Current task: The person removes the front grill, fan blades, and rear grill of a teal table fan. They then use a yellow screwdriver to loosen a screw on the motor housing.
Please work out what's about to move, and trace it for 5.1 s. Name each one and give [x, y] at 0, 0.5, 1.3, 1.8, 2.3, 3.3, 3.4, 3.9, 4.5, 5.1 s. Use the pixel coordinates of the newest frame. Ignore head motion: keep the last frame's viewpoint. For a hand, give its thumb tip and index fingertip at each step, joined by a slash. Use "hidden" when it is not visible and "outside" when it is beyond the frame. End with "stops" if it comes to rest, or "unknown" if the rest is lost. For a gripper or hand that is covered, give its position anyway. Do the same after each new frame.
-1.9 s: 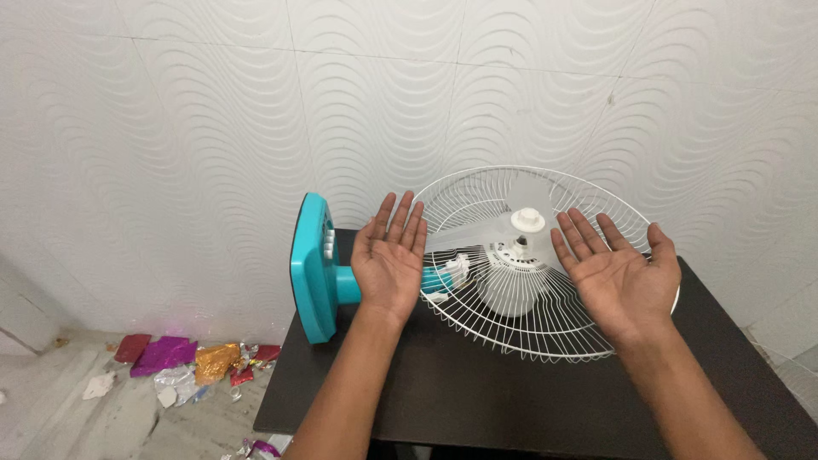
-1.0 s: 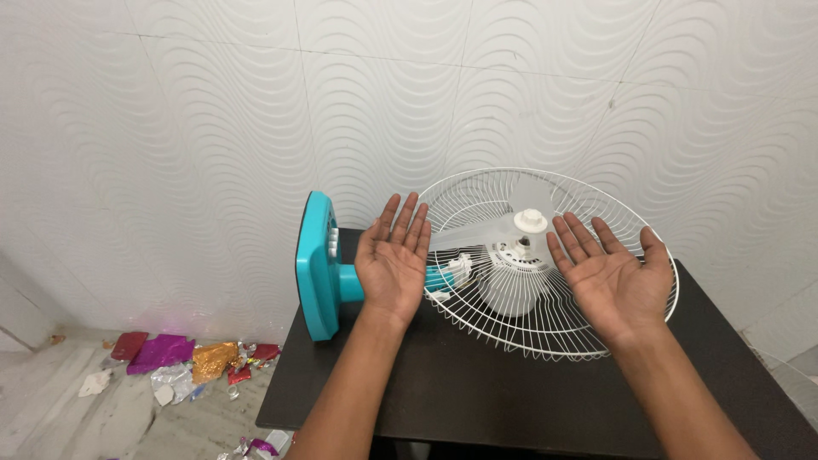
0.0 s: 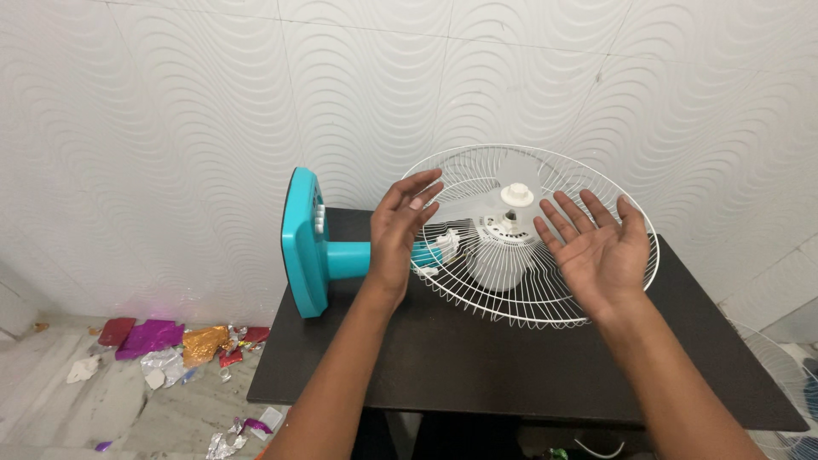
teal table fan body: [329, 257] [329, 257] [329, 257] [332, 249] [329, 260] [313, 278] stops
white wire rear grill: [516, 234] [516, 234] [516, 234] [516, 234] [518, 236] [548, 277] stops
translucent three-blade propeller: [514, 206] [514, 206] [514, 206] [514, 206] [514, 206] [514, 206] [501, 217] [522, 224] stops
white round blade cap: [516, 194] [516, 194] [516, 194] [516, 194] [516, 194] [516, 194] [516, 194] [523, 209] stops
left hand: [422, 199]/[433, 174] [447, 232]/[450, 215] [398, 270]/[413, 236] [404, 267]/[400, 241] [366, 268]/[385, 248] [479, 246]/[467, 197] [480, 246]/[475, 198] [519, 234]/[503, 196] [510, 237]/[505, 198] [507, 238]/[499, 200]
right hand: [620, 201]/[582, 192] [539, 234]/[539, 219] [513, 280]/[520, 244] [506, 362]/[496, 287] [514, 347]/[511, 329] [526, 233]/[530, 207] [523, 242]/[522, 202] [505, 219]/[522, 195] [510, 213]/[525, 201] [510, 213]/[512, 198]

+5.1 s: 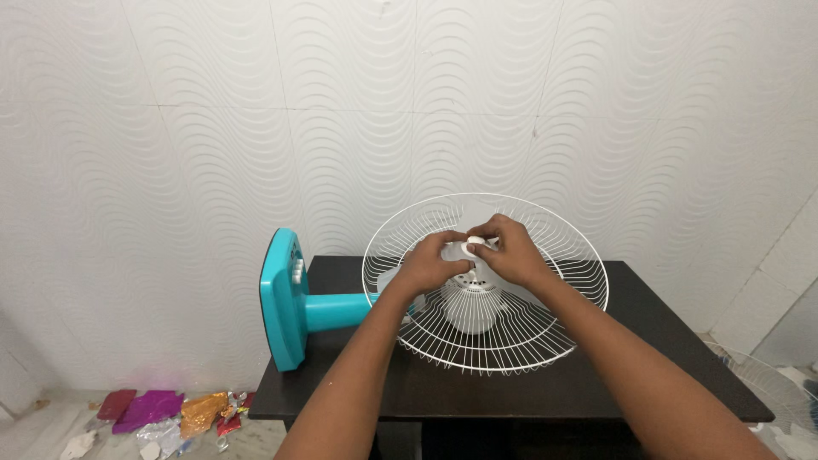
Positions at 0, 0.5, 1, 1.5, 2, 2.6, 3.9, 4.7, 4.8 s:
translucent three-blade propeller: [474, 256] [473, 256] [472, 260] [472, 261] [472, 259] [466, 257] [455, 268] stops
white round blade cap: [476, 245] [474, 246] [473, 248] [473, 249] [472, 248] [464, 244] [453, 257] [461, 264] [462, 263]
left hand: [469, 270]/[462, 240] [468, 267]/[465, 237] [467, 270]/[469, 240] [466, 271]/[464, 242] [479, 276]/[459, 228] [466, 276]/[450, 225] [457, 291]/[450, 242] [463, 304]/[453, 248] [464, 305]/[454, 248]
right hand: [469, 249]/[470, 237] [470, 248]/[469, 228] [467, 250]/[482, 242] [469, 253]/[480, 241] [461, 250]/[483, 249] [456, 249]/[466, 230] [449, 266]/[480, 256] [450, 268]/[481, 284] [452, 266]/[481, 285]

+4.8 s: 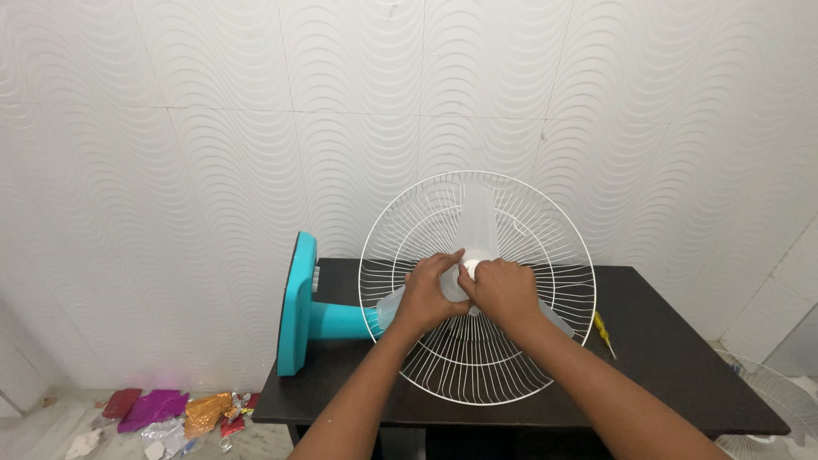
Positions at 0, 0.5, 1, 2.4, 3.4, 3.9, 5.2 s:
right hand: [460, 268]/[488, 288] [465, 278]/[488, 269] [465, 276]/[497, 288] [471, 285]/[483, 257] [469, 296]/[487, 265] [470, 295]/[488, 275] [469, 293]/[495, 273]

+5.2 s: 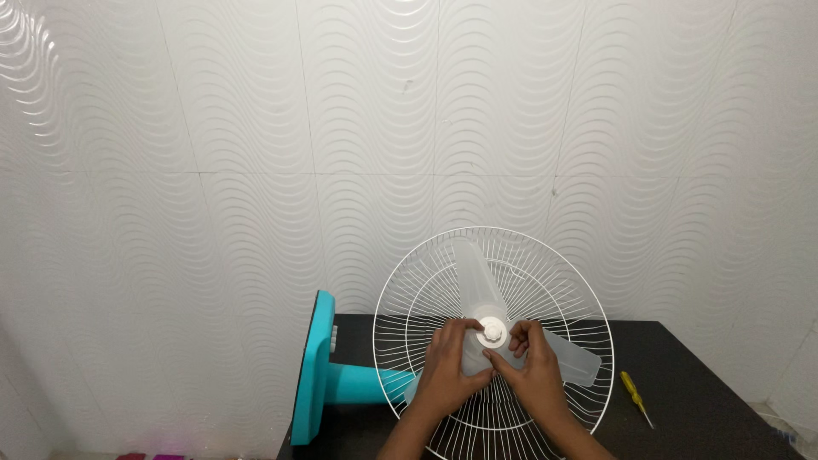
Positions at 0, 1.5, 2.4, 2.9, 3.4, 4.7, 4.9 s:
translucent three-blade propeller: [488, 339] [501, 340] [494, 341] [501, 341] [525, 328] [704, 407] [706, 419]
white round blade cap: [492, 332] [691, 419] [671, 430] stops
left hand: [496, 378]/[479, 320] [496, 378]/[476, 319] [492, 337]/[483, 337] [495, 333]/[487, 330] [523, 330]/[515, 326] [379, 387]/[393, 331] [374, 395]/[365, 326]
right hand: [485, 355]/[511, 333] [693, 431]/[688, 418] [501, 368]/[494, 374] [497, 373]/[498, 364] [538, 360]/[531, 349] [705, 397]/[719, 377] outside/[554, 436]

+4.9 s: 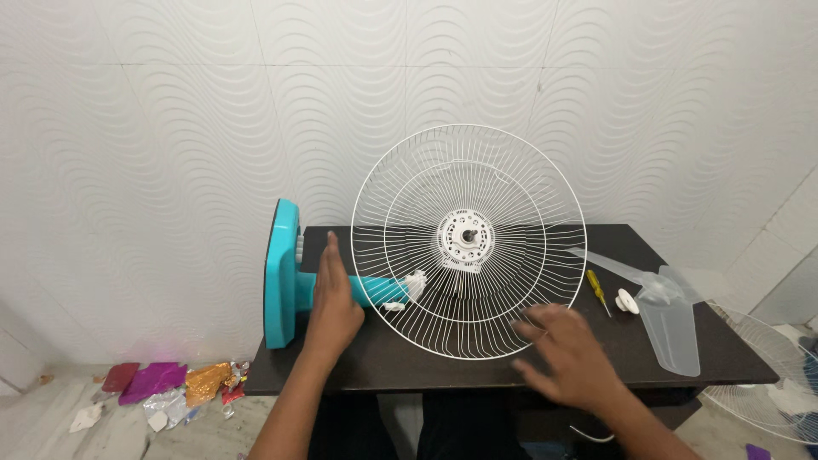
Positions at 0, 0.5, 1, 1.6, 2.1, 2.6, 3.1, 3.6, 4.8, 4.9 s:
teal table fan body: [299, 289] [306, 290] [325, 276] [332, 266] [332, 263] [333, 265] [324, 261] stops
white wire rear grill: [468, 240] [470, 243] [503, 224] [505, 224] [502, 223] [495, 244] [468, 247] stops
left hand: [347, 297]/[332, 232] [370, 310]/[359, 276] [379, 290]/[376, 260] [377, 279]/[385, 256] [377, 286]/[384, 251] [390, 291]/[386, 258] [349, 275]/[357, 252] [381, 297]/[400, 250] [451, 253]/[448, 240] [449, 252]/[447, 244]
right hand: [519, 363]/[520, 323] [481, 361]/[476, 348] [500, 308]/[497, 298] [506, 294]/[502, 286] [518, 269]/[514, 264] [463, 339]/[461, 329] [403, 358]/[393, 337] [469, 271]/[492, 237] [470, 258]/[477, 241] [473, 257]/[476, 242]

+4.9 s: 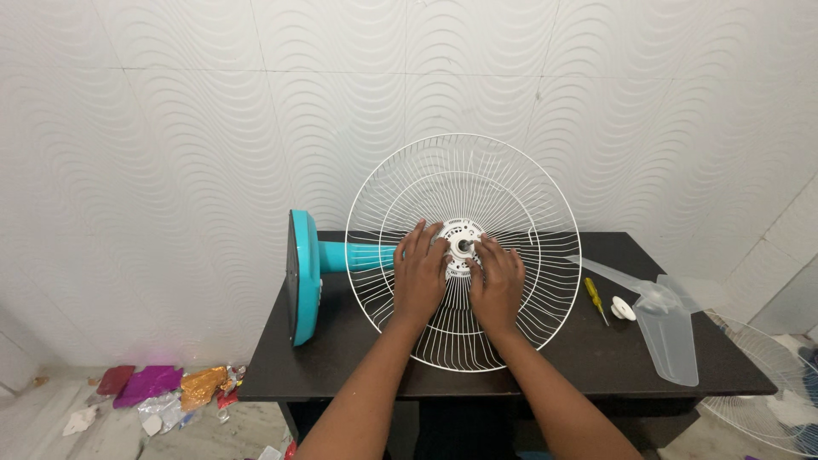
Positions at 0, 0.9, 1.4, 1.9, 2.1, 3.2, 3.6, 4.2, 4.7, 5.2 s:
white grill lock nut: [463, 247] [476, 245] [478, 245] [475, 244] [480, 243] [473, 242] stops
left hand: [449, 256]/[447, 248] [480, 265]/[480, 237] [478, 259]/[471, 236] [481, 250]/[465, 232] [485, 262]/[491, 232] [470, 264]/[464, 238] [469, 265]/[468, 227] [469, 268]/[452, 233] [467, 266]/[469, 233] [469, 270]/[451, 237]
right hand: [472, 261]/[475, 246] [482, 268]/[485, 252] [480, 269]/[492, 243] [478, 273]/[492, 246] [476, 272]/[492, 247] [476, 273]/[483, 254] [475, 271]/[482, 256] [473, 270]/[483, 251] [473, 275]/[477, 264] [473, 270]/[480, 247]

